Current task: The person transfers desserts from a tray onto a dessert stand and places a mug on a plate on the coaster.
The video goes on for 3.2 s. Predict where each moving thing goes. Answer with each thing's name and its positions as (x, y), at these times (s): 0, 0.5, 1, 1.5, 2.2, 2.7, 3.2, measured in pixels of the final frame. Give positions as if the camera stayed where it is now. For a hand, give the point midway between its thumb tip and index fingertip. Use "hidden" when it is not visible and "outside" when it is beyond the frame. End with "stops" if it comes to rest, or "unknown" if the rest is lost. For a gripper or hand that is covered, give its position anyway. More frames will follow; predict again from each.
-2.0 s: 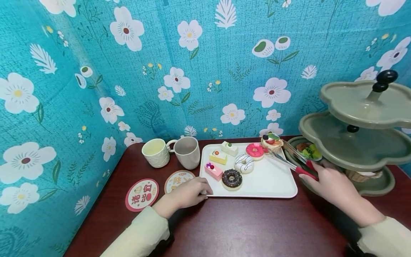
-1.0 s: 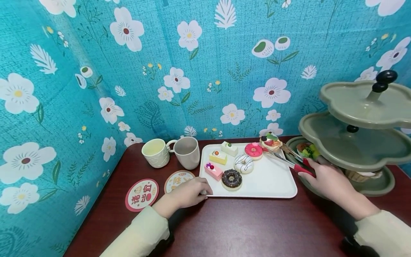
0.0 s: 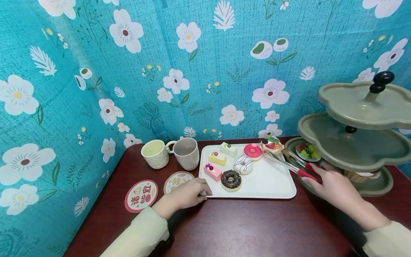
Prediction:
metal tongs with red handles: (293, 163) (296, 169) (299, 175) (310, 181) (331, 188) (346, 194) (360, 199)
fruit-topped cupcake tart: (273, 146) (270, 147) (271, 152) (281, 157) (300, 162) (313, 167) (324, 171)
right hand: (311, 173) (312, 177) (316, 184) (329, 191) (350, 199) (368, 201) (387, 212)

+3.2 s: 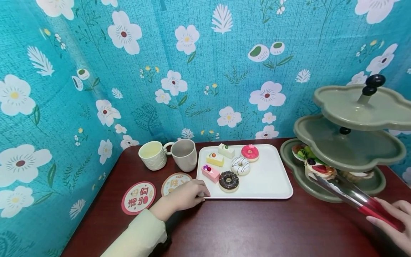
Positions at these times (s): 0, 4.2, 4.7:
metal tongs with red handles: (354, 198) hidden (339, 199)

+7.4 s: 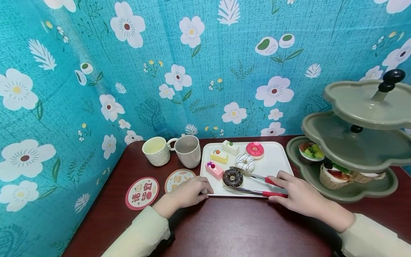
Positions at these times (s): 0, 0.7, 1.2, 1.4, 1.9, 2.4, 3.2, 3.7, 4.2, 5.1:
metal tongs with red handles: (261, 185) (259, 186) (261, 184) (263, 185) (269, 182) (276, 179) (291, 167) (309, 160) (328, 149) (355, 140)
chocolate sprinkle donut: (233, 178) (233, 178) (234, 177) (236, 178) (241, 173) (248, 168) (261, 155) (276, 146) (293, 131) (321, 123)
right hand: (272, 190) (269, 191) (274, 189) (275, 189) (283, 186) (292, 184) (309, 174) (329, 169) (349, 157) (383, 149)

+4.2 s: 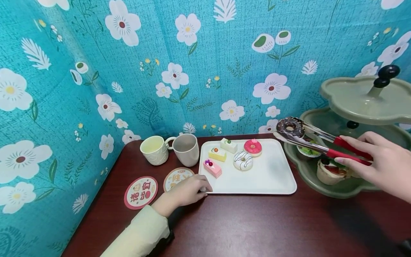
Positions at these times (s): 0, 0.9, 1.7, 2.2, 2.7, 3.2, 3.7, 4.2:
metal tongs with red handles: (325, 146) (351, 136) (352, 136) (351, 136) (351, 136) (349, 132) (335, 137) (307, 142)
chocolate sprinkle donut: (290, 128) (317, 120) (323, 120) (323, 120) stops
right hand: (345, 153) (379, 144) (373, 136) unknown

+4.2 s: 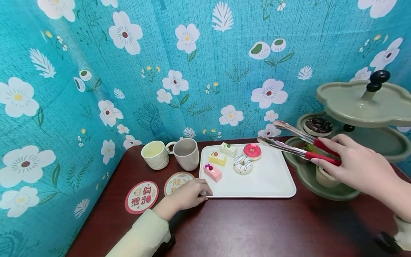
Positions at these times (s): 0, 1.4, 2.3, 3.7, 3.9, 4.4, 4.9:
metal tongs with red handles: (304, 145) (275, 173) (267, 173) (269, 175) (271, 175) (277, 174) (289, 173)
white donut with chocolate stripes: (243, 165) (243, 165) (243, 165) (244, 167) (246, 167) (250, 165) (257, 162)
right hand: (323, 152) (288, 178) (278, 177) (280, 178) (283, 179) (292, 179) (305, 177)

